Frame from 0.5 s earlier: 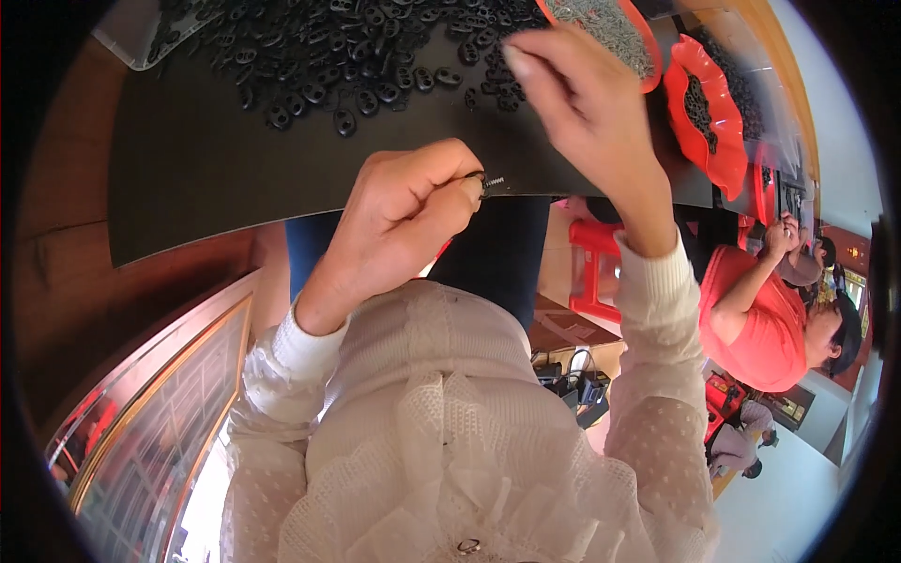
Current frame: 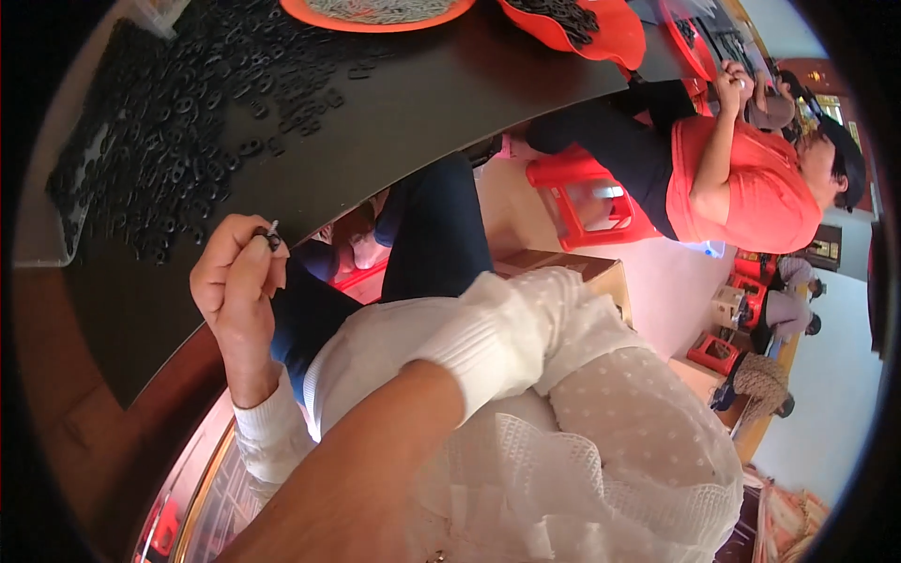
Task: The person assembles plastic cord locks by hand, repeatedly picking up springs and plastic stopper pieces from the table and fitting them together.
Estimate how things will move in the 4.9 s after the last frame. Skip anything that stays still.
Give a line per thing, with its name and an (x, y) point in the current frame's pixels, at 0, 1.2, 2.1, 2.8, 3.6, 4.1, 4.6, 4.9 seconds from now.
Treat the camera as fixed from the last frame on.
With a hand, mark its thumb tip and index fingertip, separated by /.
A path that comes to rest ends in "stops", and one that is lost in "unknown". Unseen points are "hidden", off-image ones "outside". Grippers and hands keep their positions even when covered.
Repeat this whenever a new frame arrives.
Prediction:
black cord lock plunger with metal spring: (268, 236) (248, 230) (300, 212) (302, 213) (297, 222) (295, 217) (284, 215) (277, 214)
black oval cord lock housing: hidden hidden hidden (264, 123) (290, 157) (285, 172) (278, 196) (285, 188)
left hand: (254, 238)/(274, 230) (237, 225)/(251, 216) (292, 220)/(302, 226) (298, 221)/(299, 232) (287, 231)/(295, 234) (287, 226)/(295, 232) (274, 221)/(288, 231) (263, 218)/(283, 227)
right hand: (381, 559)/(356, 538) (398, 499)/(381, 483) (284, 124)/(279, 116) (278, 113)/(267, 105) (294, 141)/(280, 144) (289, 158)/(274, 158) (289, 200)/(265, 191) (291, 213)/(274, 201)

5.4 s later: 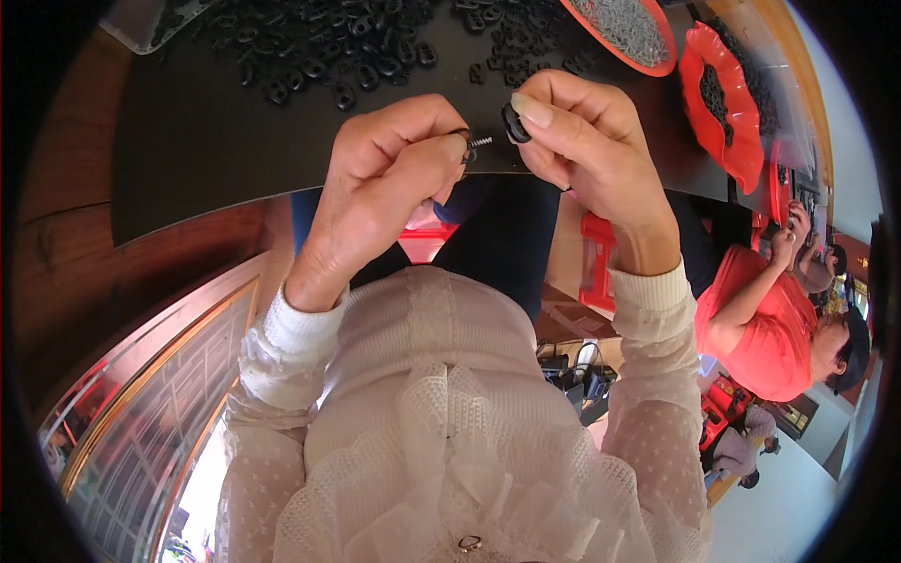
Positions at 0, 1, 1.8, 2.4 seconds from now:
black cord lock plunger with metal spring: (465, 145) (485, 138) stops
black oval cord lock housing: (515, 124) (506, 136) (505, 138) (499, 150)
left hand: (450, 141)/(458, 163) (476, 147)/(477, 168) (480, 148)/(484, 170) (463, 136)/(464, 173)
right hand: (524, 99)/(526, 139) (511, 122)/(519, 143) (507, 123)/(515, 143) (465, 184)/(499, 131)

